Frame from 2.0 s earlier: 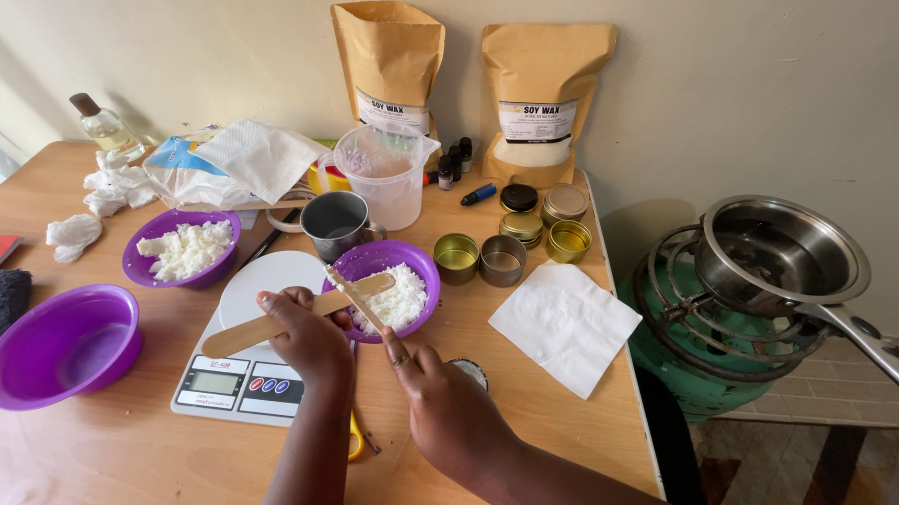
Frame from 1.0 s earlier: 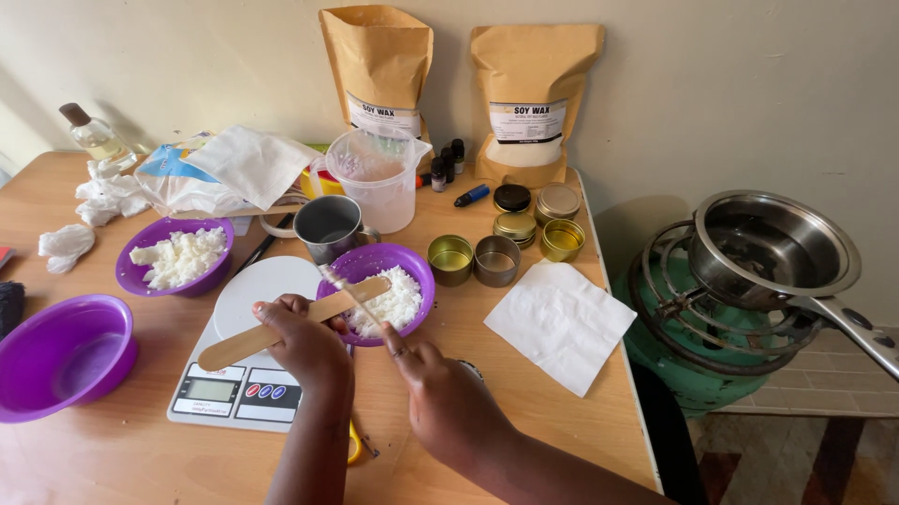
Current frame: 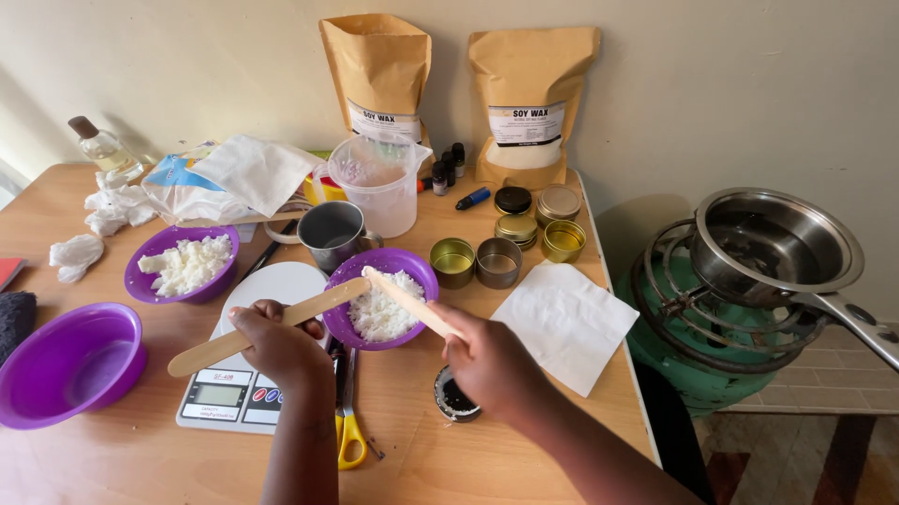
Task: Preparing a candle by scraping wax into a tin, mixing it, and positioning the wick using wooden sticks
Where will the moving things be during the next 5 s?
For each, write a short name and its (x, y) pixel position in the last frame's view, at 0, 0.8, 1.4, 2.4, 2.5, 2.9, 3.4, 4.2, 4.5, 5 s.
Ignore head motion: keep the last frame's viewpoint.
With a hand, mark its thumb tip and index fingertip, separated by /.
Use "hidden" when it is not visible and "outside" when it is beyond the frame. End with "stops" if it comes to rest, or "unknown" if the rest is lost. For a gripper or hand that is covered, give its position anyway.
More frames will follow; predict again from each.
wooden stick with wax-coated tip: (417, 307) (449, 289) stops
wooden stick: (270, 325) (302, 306) (304, 305) (455, 368) (471, 374) (560, 304) (553, 356) (528, 368) (504, 383) (492, 365)
small black candle tin: (459, 393) (459, 393) (459, 393) (459, 393) (459, 393) (459, 393) (471, 379) (486, 371) stops
left hand: (236, 309)/(267, 322) (287, 285)/(313, 301) (296, 282)/(315, 301) (459, 345)/(452, 368) (474, 364)/(465, 387) (448, 440)/(471, 358) (478, 426)/(488, 361) (499, 411)/(488, 357) (497, 408)/(487, 360) (491, 403)/(479, 373)
right hand: (450, 345)/(431, 301) (466, 286)/(446, 283) (496, 266)/(516, 251) (447, 322)/(431, 306) (442, 325)/(422, 325) (594, 261)/(576, 256) (571, 316)/(571, 366) (522, 351)/(522, 377) (491, 371)/(519, 392) (464, 352)/(476, 374)

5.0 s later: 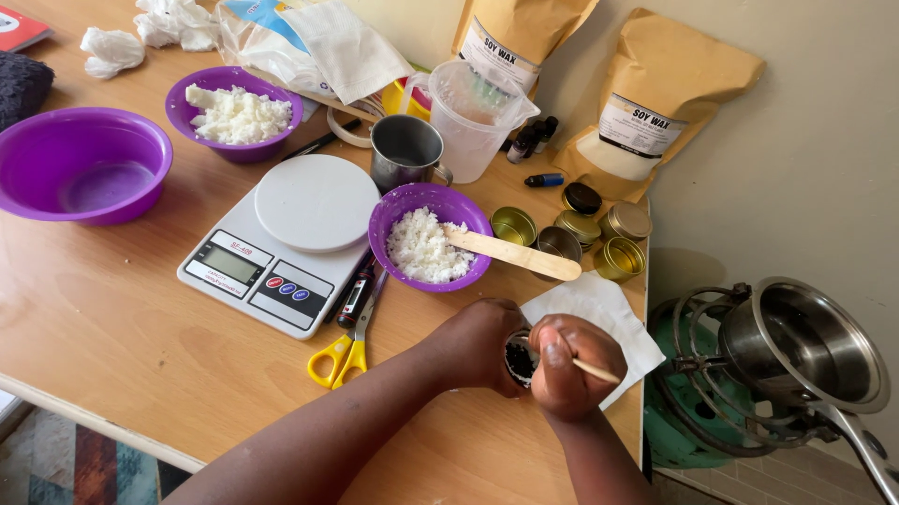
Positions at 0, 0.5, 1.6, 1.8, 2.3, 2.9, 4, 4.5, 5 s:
wooden stick: (570, 359) (615, 346) (574, 390) (559, 381) (626, 379) (549, 411) (641, 385) (638, 385) (626, 389)
left hand: (518, 390)/(514, 357) (529, 407)/(514, 343) (518, 401)/(518, 350) (518, 400)/(519, 353) (518, 401)/(520, 346) (522, 401)/(518, 360) (512, 405)/(543, 346) (514, 406)/(538, 343) (512, 403)/(534, 347)
right hand: (550, 334)/(541, 360) (637, 316)/(622, 352) (563, 372)/(580, 407) (551, 364)/(551, 380) (645, 363)/(629, 395) (522, 392)/(544, 428) (656, 368)/(650, 403) (656, 367)/(641, 404) (636, 374)/(628, 407)

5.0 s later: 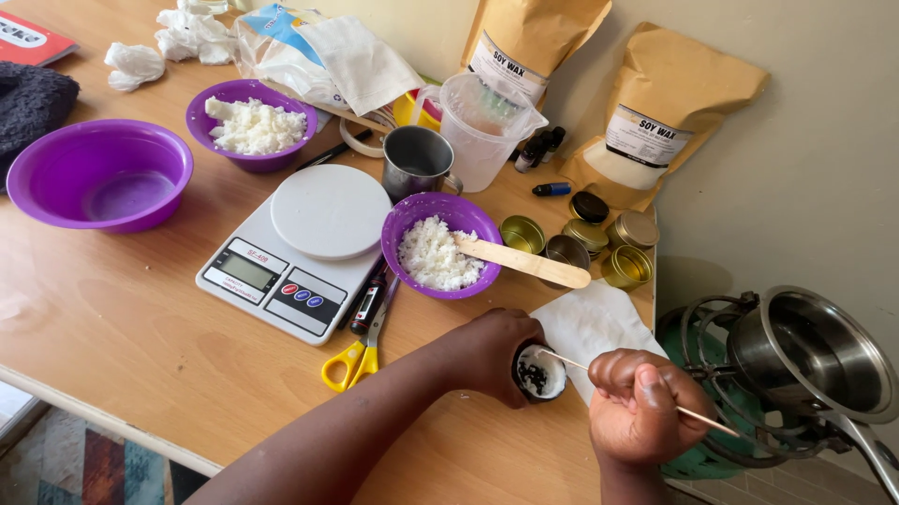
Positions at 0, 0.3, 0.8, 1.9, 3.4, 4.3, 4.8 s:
wooden stick: (635, 391) (628, 390) (587, 399) (633, 391) (582, 415) (621, 343) (650, 386)
right hand: (645, 376)/(637, 409) (631, 375)/(626, 403) (566, 381)/(588, 418) (635, 385)/(653, 407) (553, 412)/(581, 441) (633, 319)/(638, 350) (661, 372)/(657, 404)

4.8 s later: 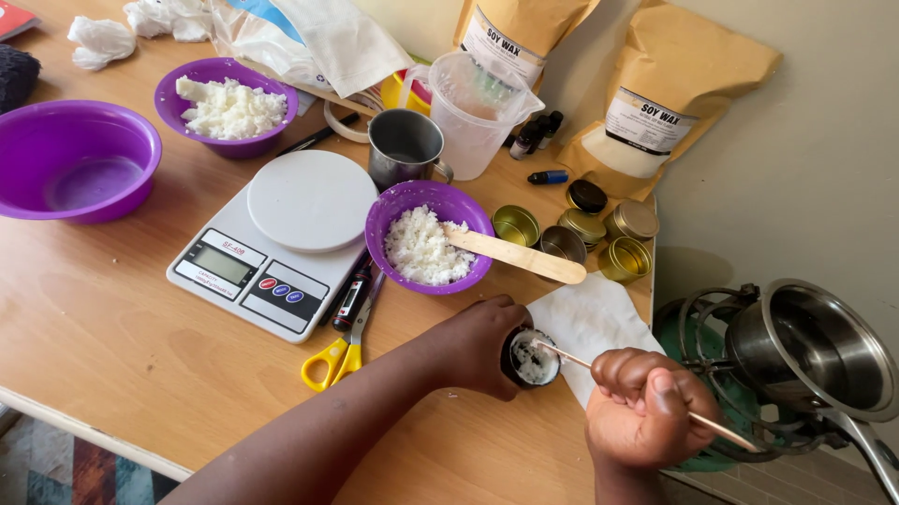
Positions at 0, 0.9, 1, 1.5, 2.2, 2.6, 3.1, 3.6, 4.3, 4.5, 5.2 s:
wooden stick: (645, 394) (631, 391) (626, 391) (604, 386) (570, 408) (597, 359) (628, 397) (618, 398) (620, 391) (598, 399) (619, 345)
left hand: (510, 395)/(525, 338) (516, 396)/(522, 355) (516, 397)/(522, 352) (515, 399)/(525, 358) (512, 400)/(520, 356) (512, 399)/(523, 355) (527, 402)/(522, 342) (520, 403)/(530, 343) (521, 396)/(518, 345) (523, 399)/(521, 339) (516, 396)/(517, 348)
right hand: (657, 380)/(652, 413) (632, 389)/(658, 407) (622, 389)/(647, 407) (596, 376)/(619, 401) (539, 405)/(571, 434) (591, 349)/(603, 373) (634, 386)/(639, 417) (625, 384)/(635, 417) (629, 385)/(640, 407) (590, 395)/(610, 422) (644, 322)/(636, 355)

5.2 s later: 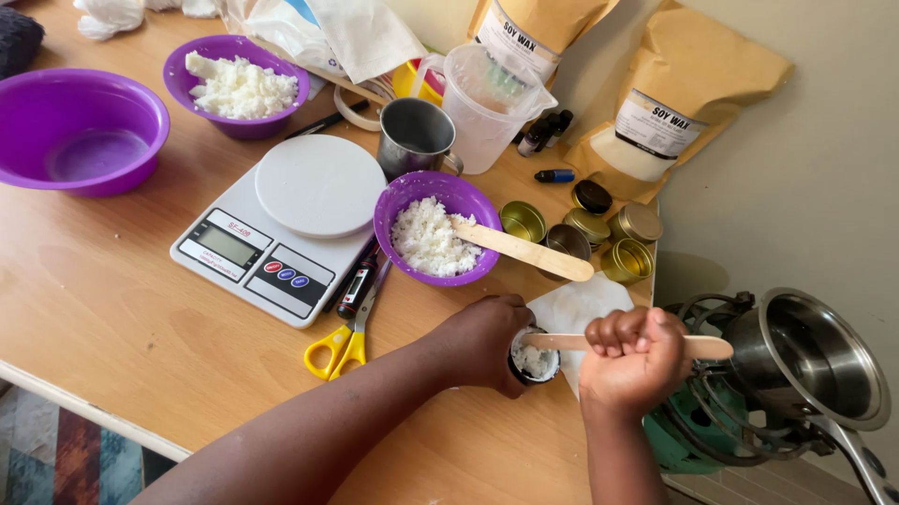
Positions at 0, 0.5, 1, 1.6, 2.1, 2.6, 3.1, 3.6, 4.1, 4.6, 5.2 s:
wooden stick: (627, 345) (621, 379) (627, 358) (618, 345) (607, 340) (583, 353) (596, 375) (624, 362) (654, 367) (651, 393) (662, 360)
small black candle tin: (532, 356) (534, 360) (536, 363) (536, 368) (534, 371) (533, 379) (533, 386) (538, 380) (543, 358) (545, 372) (545, 358)
left hand: (518, 392)/(520, 344) (519, 397)/(529, 350) (520, 399)/(527, 351) (517, 403)/(532, 360) (516, 408)/(532, 359) (513, 417)/(522, 371) (512, 415)/(534, 379) (517, 412)/(539, 371) (531, 390)/(551, 349) (529, 407)/(548, 371) (533, 385)/(553, 341)
right hand: (653, 323)/(643, 355) (638, 357)/(616, 394) (659, 318)/(629, 365) (664, 307)/(625, 349) (636, 304)/(611, 347) (569, 338)/(582, 373) (587, 378)/(609, 395) (628, 350)/(637, 374) (686, 365)/(662, 390) (643, 379)/(666, 404) (684, 331)/(676, 369)

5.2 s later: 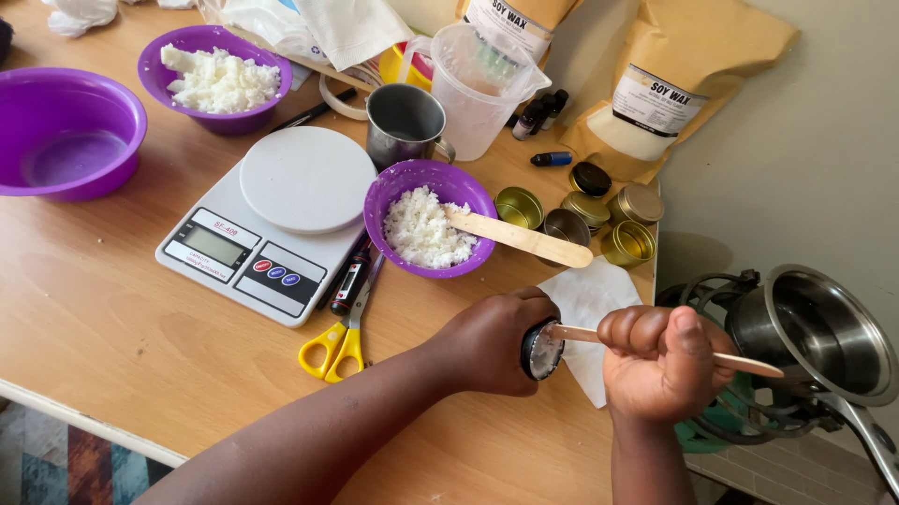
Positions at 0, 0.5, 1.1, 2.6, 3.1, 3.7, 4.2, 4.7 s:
wooden stick: (662, 349) (657, 335) (634, 348) (633, 346) (629, 375) (629, 426) (628, 403) (669, 361)
small black candle tin: (542, 349) (538, 342) (522, 321) (537, 335) (540, 342) (540, 346) (537, 314) (541, 329)
left hand: (531, 377)/(550, 331) (517, 363)/(547, 321) (513, 353)/(525, 312) (528, 357)/(545, 319) (532, 359)/(556, 318) (540, 361)/(554, 323) (536, 337)/(551, 288) (535, 370)/(557, 324)
right hand: (684, 318)/(676, 357) (716, 281)/(678, 340) (676, 349)/(639, 335) (643, 362)/(601, 331) (642, 374)/(629, 390) (594, 382)/(563, 407) (582, 346)/(549, 385) (651, 377)/(605, 329)

